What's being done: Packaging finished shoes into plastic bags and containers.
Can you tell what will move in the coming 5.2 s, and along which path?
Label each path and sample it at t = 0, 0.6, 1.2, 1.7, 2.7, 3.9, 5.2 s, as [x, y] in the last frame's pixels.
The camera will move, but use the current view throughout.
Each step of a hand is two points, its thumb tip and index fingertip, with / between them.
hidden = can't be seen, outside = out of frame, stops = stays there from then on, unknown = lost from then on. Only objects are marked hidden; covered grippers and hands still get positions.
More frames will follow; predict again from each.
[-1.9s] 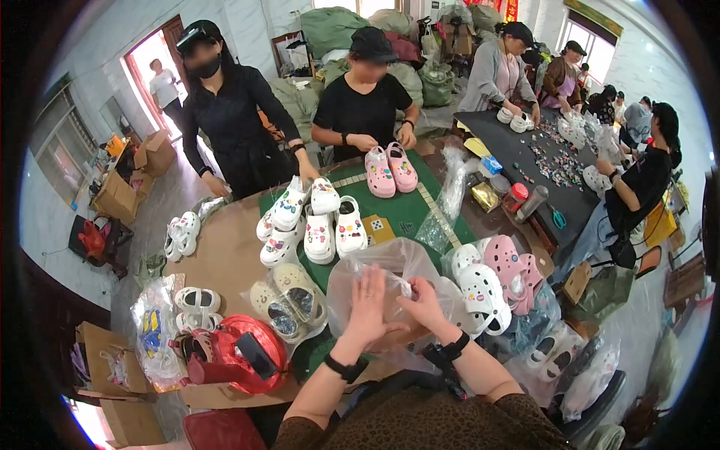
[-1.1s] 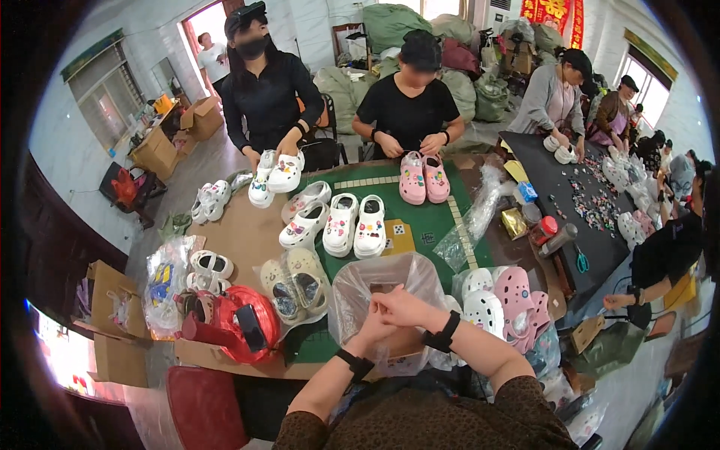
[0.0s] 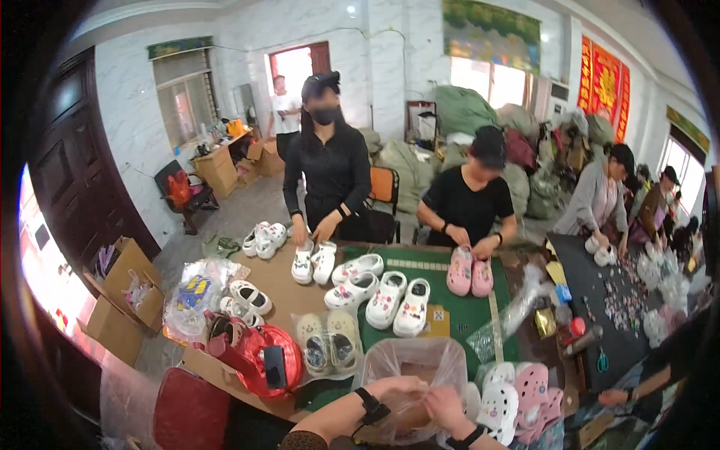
pink plastic stool wrapped in a clear bag: [413, 386] [409, 386] [408, 366] [407, 378] [408, 386] [405, 380] [407, 391]
left hand: [426, 388]/[423, 396] [420, 394]/[426, 388] [407, 356]/[409, 353] [421, 372]/[422, 361] [430, 401]/[439, 375] [432, 383]/[436, 368] [430, 400]/[433, 395]
right hand: [422, 403]/[424, 398] [425, 384]/[430, 384] [431, 400]/[430, 391] [426, 369]/[427, 365] [417, 387]/[408, 380] [442, 381]/[440, 378] [436, 392]/[434, 392]

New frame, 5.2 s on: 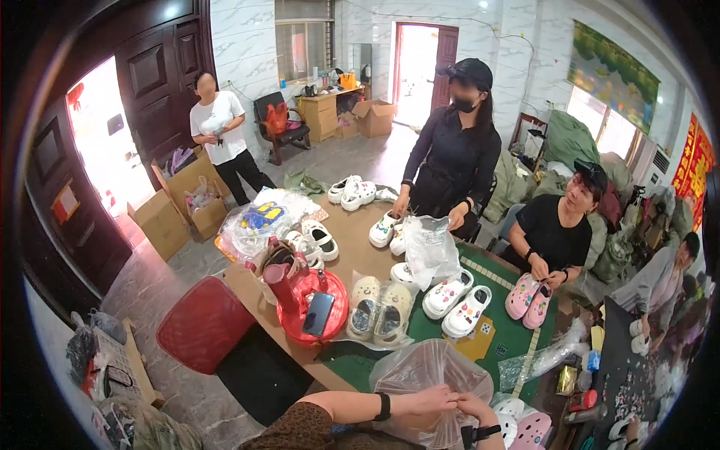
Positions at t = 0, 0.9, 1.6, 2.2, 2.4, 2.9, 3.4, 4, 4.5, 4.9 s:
left hand: [447, 407]/[452, 404] [438, 398]/[444, 394] [443, 400]/[446, 396] [439, 396]/[442, 389] [441, 400]/[442, 395] [436, 404]/[435, 398] [412, 410]/[411, 406] [418, 413]/[418, 410] [407, 414]/[406, 410] [410, 412]/[411, 406]
right hand: [452, 403]/[449, 402] [453, 400]/[455, 400] [449, 396]/[448, 399] [446, 401]/[448, 401] [445, 405]/[450, 404] [448, 405]/[451, 403] [549, 340]/[549, 337] [551, 339]/[554, 336] stops

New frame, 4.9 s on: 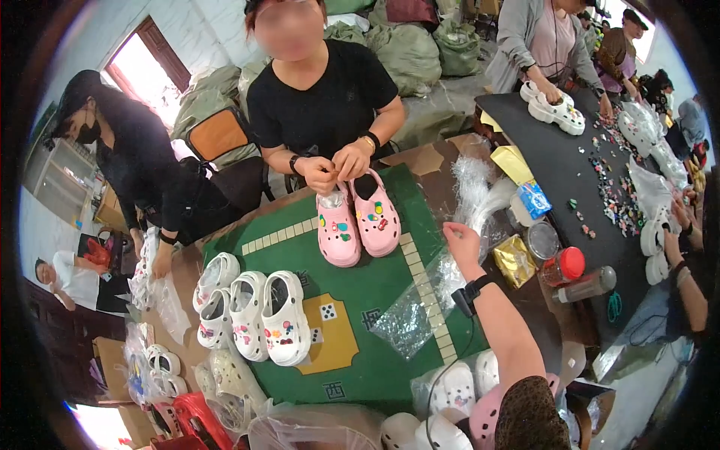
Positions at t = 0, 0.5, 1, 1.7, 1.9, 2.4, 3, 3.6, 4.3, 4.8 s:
pink plastic stool wrapped in a clear bag: [318, 431] outside outside outside outside outside outside stops
thin clear plastic tie: [446, 226] [428, 316] outside outside outside outside outside outside outside outside
right hand: [446, 229]/[448, 225] [435, 318]/[430, 310] outside outside outside outside outside outside outside outside

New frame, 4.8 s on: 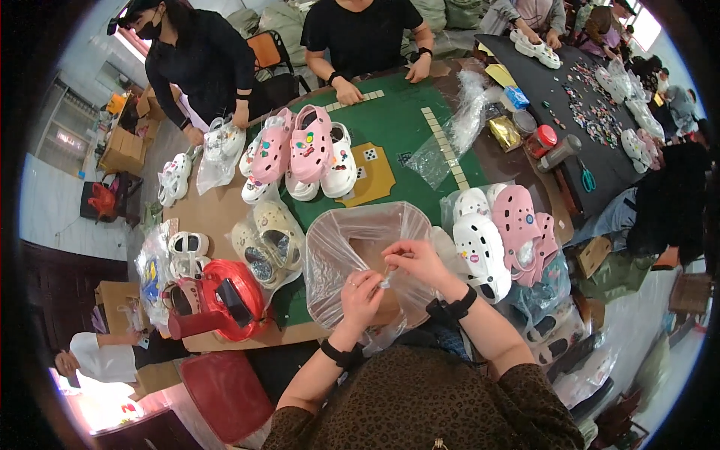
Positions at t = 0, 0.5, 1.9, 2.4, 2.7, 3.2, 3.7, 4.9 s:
thin clear plastic tie: [386, 271] [379, 276] [370, 276] [371, 274] [368, 272] [369, 274] stops
right hand: [390, 257]/[386, 254] [381, 263]/[379, 260] [380, 273]/[376, 270] [378, 274]/[375, 269] [376, 275]/[372, 270] [385, 276]/[378, 275] [388, 275]/[385, 271] [386, 276]/[378, 267]

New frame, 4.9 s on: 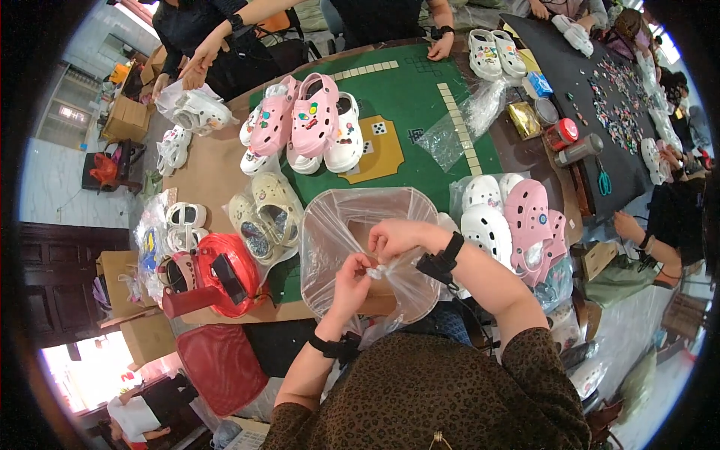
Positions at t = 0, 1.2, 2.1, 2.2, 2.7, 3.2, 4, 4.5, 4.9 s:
left hand: [369, 274]/[368, 263] [374, 273]/[370, 266] [377, 278]/[373, 274] [378, 278]/[373, 276] [378, 276]/[374, 275] [365, 266]/[365, 266] [377, 255]/[377, 248] [377, 257]/[376, 251] unknown
right hand: [386, 263]/[377, 253] [385, 263]/[381, 259] [388, 260]/[389, 251] [388, 262]/[389, 252] [387, 249]/[386, 249] [385, 252]/[379, 245] [389, 248]/[388, 238] [387, 252]/[387, 245] [386, 253]/[387, 248]

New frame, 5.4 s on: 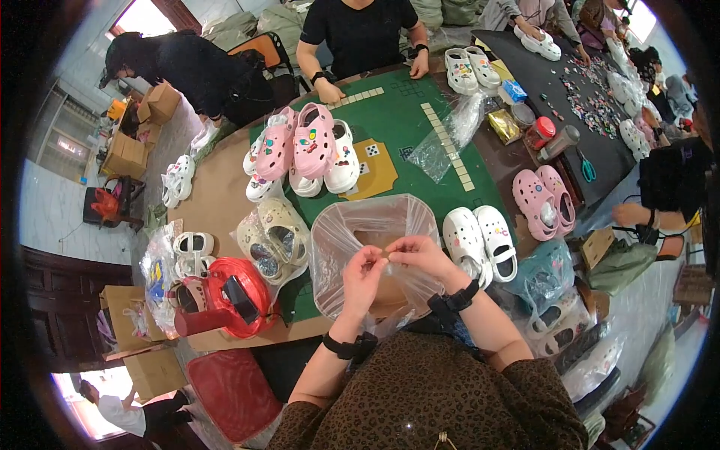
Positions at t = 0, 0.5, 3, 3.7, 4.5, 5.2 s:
pink plastic stool wrapped in a clear bag: [377, 260] [377, 259] [373, 244] [365, 260] [360, 268] [356, 265]
left hand: [383, 260]/[379, 252] [384, 259]/[379, 251] [330, 294]/[325, 279] [334, 285]/[320, 268] [298, 272]/[288, 266] [281, 248]/[277, 252]
right hand: [393, 256]/[389, 251] [390, 260]/[387, 256] [435, 272]/[436, 257] [415, 254]/[419, 234] [379, 262]/[381, 229] [426, 290]/[427, 285]

